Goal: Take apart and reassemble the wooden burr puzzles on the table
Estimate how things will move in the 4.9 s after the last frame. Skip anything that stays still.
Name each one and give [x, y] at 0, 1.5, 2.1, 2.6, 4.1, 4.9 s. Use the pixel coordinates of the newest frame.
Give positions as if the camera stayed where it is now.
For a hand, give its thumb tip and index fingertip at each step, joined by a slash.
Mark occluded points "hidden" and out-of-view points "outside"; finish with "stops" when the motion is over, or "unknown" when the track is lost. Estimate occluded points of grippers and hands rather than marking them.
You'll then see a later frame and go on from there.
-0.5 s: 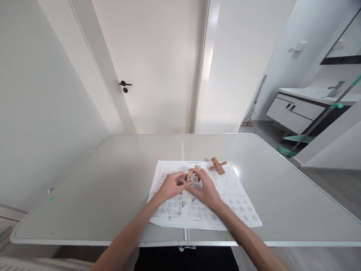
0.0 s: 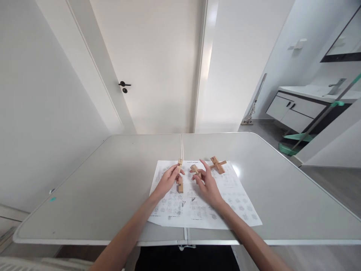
light wooden burr puzzle: [194, 172] [187, 173] [186, 174] [186, 174] [186, 180] [185, 182]
left hand: [181, 167]/[185, 172] [188, 177]/[187, 181] [189, 178]/[188, 180] [188, 175]/[186, 179] [184, 172]/[186, 178] [188, 189]/[184, 190]
right hand: [196, 175]/[196, 164] [192, 179]/[191, 178] [192, 180]/[191, 180] [190, 181]/[192, 178] [192, 185]/[186, 173] [187, 192]/[187, 175]

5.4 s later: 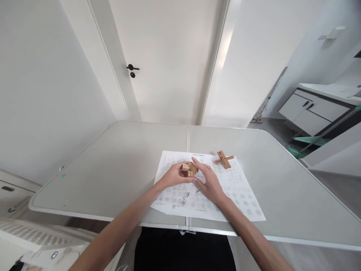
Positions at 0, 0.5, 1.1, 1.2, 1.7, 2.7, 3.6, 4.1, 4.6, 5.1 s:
light wooden burr puzzle: [188, 169] [191, 170] [191, 171] [190, 171] [201, 163] [209, 157] stops
left hand: [197, 180]/[197, 168] [197, 179]/[195, 162] [196, 179]/[196, 162] [195, 178]/[196, 163] [191, 174]/[192, 157] [189, 176]/[194, 176] stops
right hand: [195, 176]/[192, 163] [197, 168]/[192, 163] [198, 168]/[193, 167] [198, 168]/[193, 171] [207, 160]/[206, 168] [198, 168]/[200, 174] [198, 168]/[200, 173] [198, 168]/[200, 173] [199, 166]/[201, 171] [204, 161]/[205, 168]

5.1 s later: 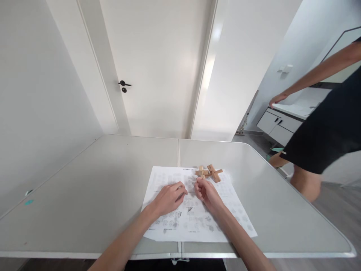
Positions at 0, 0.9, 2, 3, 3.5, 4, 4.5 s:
brown wooden cross puzzle (slotted main piece): [214, 173] [213, 173] [198, 171] [185, 179] [184, 180] [186, 178] [184, 184]
left hand: [182, 194]/[187, 196] [181, 195]/[186, 196] [181, 188]/[184, 182] [178, 184]/[181, 184] [177, 184]/[183, 182] [181, 188]/[183, 177] [188, 198]/[180, 171]
right hand: [197, 178]/[198, 184] [214, 171]/[208, 178] [195, 179]/[189, 188] [186, 189]/[185, 200] [187, 188]/[189, 202] [189, 185]/[189, 194] [187, 188]/[190, 197]

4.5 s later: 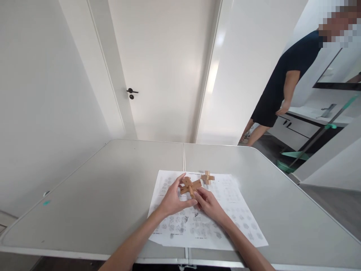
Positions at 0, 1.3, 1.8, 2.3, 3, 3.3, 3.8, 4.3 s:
left hand: [195, 202]/[186, 174] [192, 196]/[189, 178] [194, 197]/[188, 175] [196, 205]/[192, 180] stops
right hand: [193, 191]/[196, 200] [193, 191]/[194, 199] [202, 183]/[198, 198] [197, 186]/[195, 188] stops

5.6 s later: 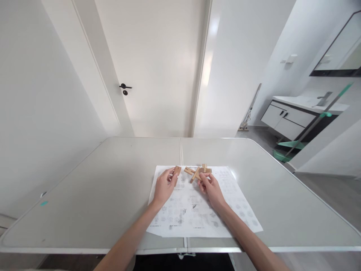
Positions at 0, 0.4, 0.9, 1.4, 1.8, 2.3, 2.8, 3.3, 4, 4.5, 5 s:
brown wooden cross puzzle (slotted main piece): [195, 175] [193, 177] [189, 180] [191, 183] [195, 183] [197, 182] [197, 179] [197, 180] [199, 181] [201, 179] [196, 183]
brown notched wooden slat: [190, 172] [187, 176] [185, 180] [186, 181] [188, 180] [188, 181] [188, 178] [188, 180] [188, 180] [187, 175] [185, 181]
left hand: [177, 174]/[178, 169] [171, 174]/[173, 170] [182, 175]/[185, 177] [183, 176]/[184, 179] [184, 177]/[185, 180] [183, 177]/[185, 180] [182, 176]/[184, 180] [182, 176]/[183, 180] [183, 176]/[184, 180] [181, 174]/[180, 179] [183, 182]/[182, 182]
right hand: [201, 172]/[203, 179] [199, 174]/[200, 180] [197, 176]/[192, 177] [197, 180]/[191, 179] [198, 178]/[195, 179] [199, 177]/[195, 176] [198, 177]/[196, 176] [199, 177]/[196, 177] [198, 177]/[197, 177] [200, 175]/[199, 172] [195, 181]/[197, 174]

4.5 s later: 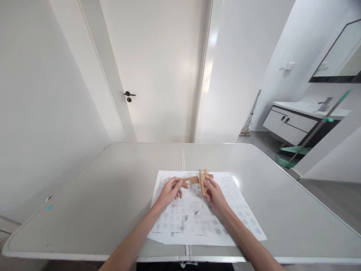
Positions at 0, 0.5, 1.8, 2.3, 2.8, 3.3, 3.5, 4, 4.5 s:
light wooden burr puzzle: [208, 175] [208, 175] [208, 175] [206, 176] [200, 180] [189, 190] [188, 189] [186, 188] [185, 188]
brown wooden cross puzzle (slotted main piece): [203, 184] [199, 188] [182, 190] [178, 183] [177, 183] stops
brown notched wooden slat: [190, 181] [187, 186] hidden hidden hidden [166, 188] stops
left hand: [183, 180]/[182, 184] [186, 188]/[185, 187] [183, 194]/[185, 186] [175, 188]/[181, 182] [181, 189]/[185, 185] [195, 201]/[193, 185] [194, 197]/[190, 183] [191, 194]/[187, 185] [194, 197]/[189, 183]
right hand: [203, 180]/[201, 178] [198, 186]/[199, 180] [194, 194]/[189, 186] [201, 188]/[203, 174] [198, 185]/[200, 181] [197, 187]/[196, 189] [196, 188]/[194, 188] [190, 194]/[191, 193] [190, 194]/[192, 194]

